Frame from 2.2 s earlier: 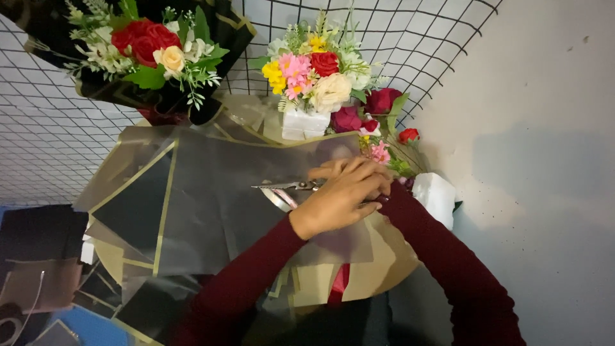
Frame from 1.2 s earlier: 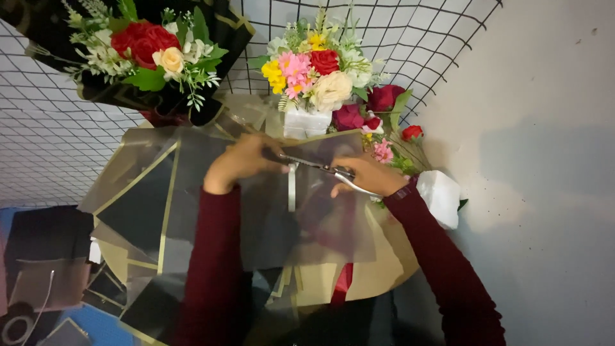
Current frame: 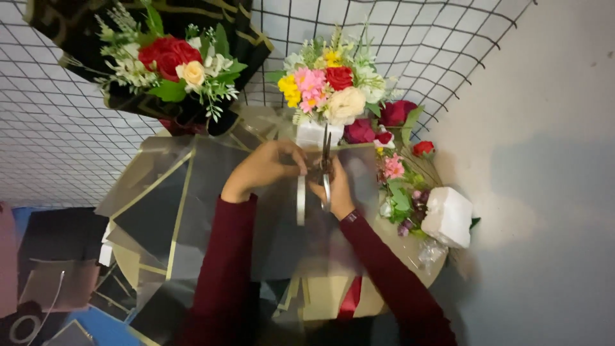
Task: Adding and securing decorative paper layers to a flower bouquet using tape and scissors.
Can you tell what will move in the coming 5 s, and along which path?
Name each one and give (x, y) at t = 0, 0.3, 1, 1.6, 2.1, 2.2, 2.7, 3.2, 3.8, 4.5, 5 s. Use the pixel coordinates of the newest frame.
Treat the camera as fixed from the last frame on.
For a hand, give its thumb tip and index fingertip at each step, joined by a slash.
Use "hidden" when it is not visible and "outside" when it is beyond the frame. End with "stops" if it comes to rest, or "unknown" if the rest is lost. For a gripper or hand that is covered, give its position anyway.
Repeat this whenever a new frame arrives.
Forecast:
silver metal scissors: (326, 171) (319, 170) (329, 174) (332, 169) (356, 171) (354, 174) (353, 179) (357, 176) (356, 171) (343, 192) (339, 202)
roll of clear tape: (301, 200) (299, 201) (307, 183) (301, 196) (305, 203) (304, 203) (306, 201) (308, 204) (306, 205) (302, 205) (305, 214)
left hand: (305, 173)/(308, 170) (301, 176)/(302, 173) (308, 167)/(309, 159) (310, 170)/(317, 155) (308, 170)/(316, 174) (309, 173)/(316, 178) (313, 164)/(320, 171) (320, 178)/(323, 153) (312, 180)/(321, 148) (305, 181)/(311, 156) (310, 191)/(321, 169)
right hand: (307, 180)/(318, 163) (300, 188)/(307, 173) (318, 195)/(324, 161) (305, 197)/(311, 176) (319, 177)/(337, 166) (317, 177)/(335, 169) (320, 175)/(336, 171) (321, 177)/(339, 171) (325, 181)/(339, 161) (345, 224)/(333, 191) (343, 236)/(332, 203)

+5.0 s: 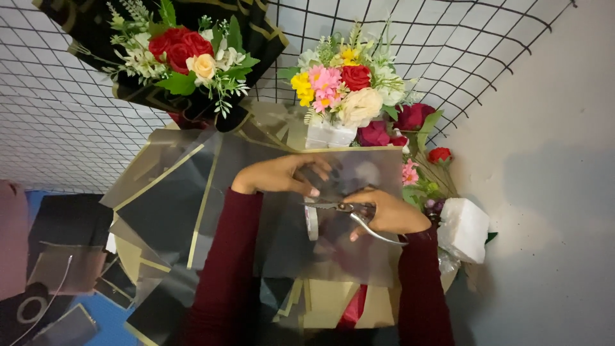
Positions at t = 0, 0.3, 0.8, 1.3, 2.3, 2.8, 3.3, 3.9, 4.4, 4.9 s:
silver metal scissors: (348, 208) (347, 209) (347, 202) (354, 198) (360, 188) (343, 189) (341, 186) (351, 194) stops
roll of clear tape: (311, 218) (311, 221) (311, 214) (317, 214) (315, 204) (315, 200) (311, 204) (306, 206) stops
left hand: (318, 195)/(331, 172) (321, 199)/(332, 175) (313, 178)/(325, 165) (309, 182)/(326, 156) (308, 175)/(322, 193) (310, 178)/(332, 180) (299, 168)/(334, 180) (289, 168)/(325, 179) (290, 166)/(328, 176) (290, 163)/(327, 175)
right hand: (350, 243)/(340, 207) (350, 244)/(338, 209) (352, 235)/(345, 211) (356, 230)/(349, 207) (350, 207)/(352, 189) (310, 206)/(335, 181) (309, 212)/(330, 177) (328, 202)/(339, 172) (359, 232)/(352, 196) (352, 228)/(346, 196)

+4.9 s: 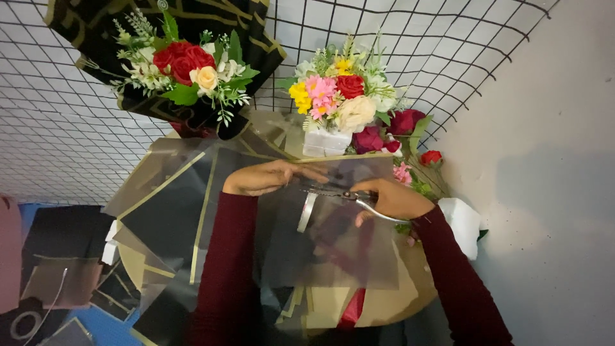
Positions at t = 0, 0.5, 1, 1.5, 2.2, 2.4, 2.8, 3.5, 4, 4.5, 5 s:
silver metal scissors: (350, 196) (351, 193) (353, 194) (352, 192) (337, 198) (336, 191) (350, 190) (350, 196) (349, 196) stops
left hand: (291, 167)/(325, 179) (289, 167)/(324, 176) (284, 163)/(324, 156) (283, 161)/(320, 145) (281, 163)/(323, 140) (268, 164)/(320, 139) (267, 160)/(316, 135) (274, 159)/(319, 138) (272, 161)/(319, 138) (273, 158)/(314, 130) (271, 150)/(312, 131)
right hand: (350, 229)/(344, 199) (353, 228)/(349, 202) (356, 226)/(351, 202) (350, 219)/(350, 200) (307, 216)/(328, 191) (308, 211)/(326, 183) (328, 211)/(331, 177) (351, 234)/(342, 201) (350, 231)/(344, 204) (351, 231)/(346, 206) (343, 231)/(344, 195)

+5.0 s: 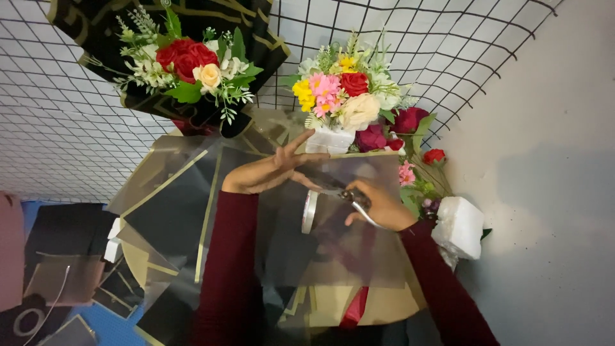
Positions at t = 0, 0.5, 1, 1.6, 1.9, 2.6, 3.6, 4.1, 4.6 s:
silver metal scissors: (349, 197) (340, 210) (338, 193) (354, 202) (350, 200) (349, 200) (343, 204) (344, 215) (335, 204)
left hand: (276, 148)/(316, 130) (274, 149)/(318, 130) (244, 154)/(312, 125) (254, 147)/(313, 124) (256, 146)/(316, 126) (252, 141)/(312, 121) (273, 139)/(327, 125) (269, 140)/(329, 124) (238, 146)/(319, 117)
right hand: (346, 229)/(347, 194) (311, 234)/(330, 201) (310, 216)/(330, 190) (354, 237)/(347, 201) (352, 239)/(348, 204) (351, 236)/(349, 208) (335, 234)/(338, 198) (305, 242)/(327, 201) (307, 222)/(326, 197)

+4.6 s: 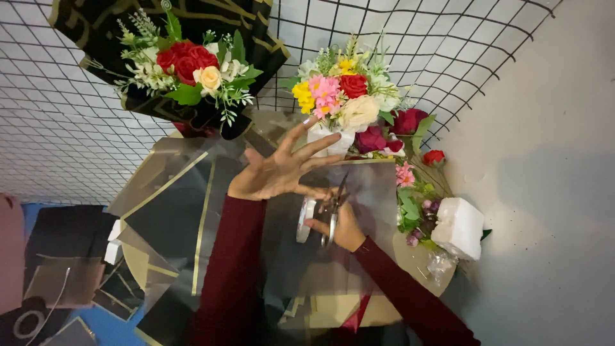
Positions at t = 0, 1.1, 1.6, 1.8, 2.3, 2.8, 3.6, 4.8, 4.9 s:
silver metal scissors: (334, 206) (342, 200) (341, 201) (338, 199) (319, 196) (309, 196) (316, 201) (351, 187) (351, 187)
roll of clear tape: (306, 219) (303, 214) (304, 213) (303, 211) (302, 204) (296, 198) (290, 202) (308, 196) (308, 196)
left hand: (238, 148)/(318, 119) (242, 145)/(318, 121) (225, 143)/(307, 113) (220, 140)/(299, 108) (223, 139)/(300, 110) (226, 138)/(299, 109) (246, 140)/(310, 106) (406, 239)/(396, 178) (406, 239)/(399, 183)
right hand: (307, 223)/(326, 199) (348, 235)/(337, 196) (345, 230)/(340, 202) (337, 225)/(335, 200) (311, 221)/(322, 194) (297, 220)/(318, 195) (329, 213)/(334, 187) (444, 132)/(442, 137) (442, 132)/(440, 137)

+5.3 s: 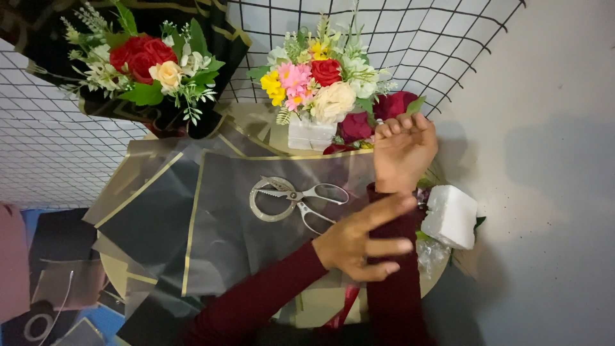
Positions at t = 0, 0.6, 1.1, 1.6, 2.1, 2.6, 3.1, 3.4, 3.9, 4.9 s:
left hand: (400, 268)/(415, 252) (416, 281)/(421, 263) (383, 255)/(363, 206) (380, 214)/(395, 157) (373, 239)/(393, 171) (379, 252)/(398, 186) (388, 256)/(412, 201) (388, 254)/(410, 204) (357, 242)/(392, 186) (367, 244)/(387, 212)
right hand: (418, 118)/(415, 125) (405, 117)/(405, 129) (410, 121)/(406, 125) (386, 113)/(384, 114) (335, 120)/(338, 120) (328, 122)/(332, 121) (316, 125)/(321, 124) (310, 127)/(316, 125) stops

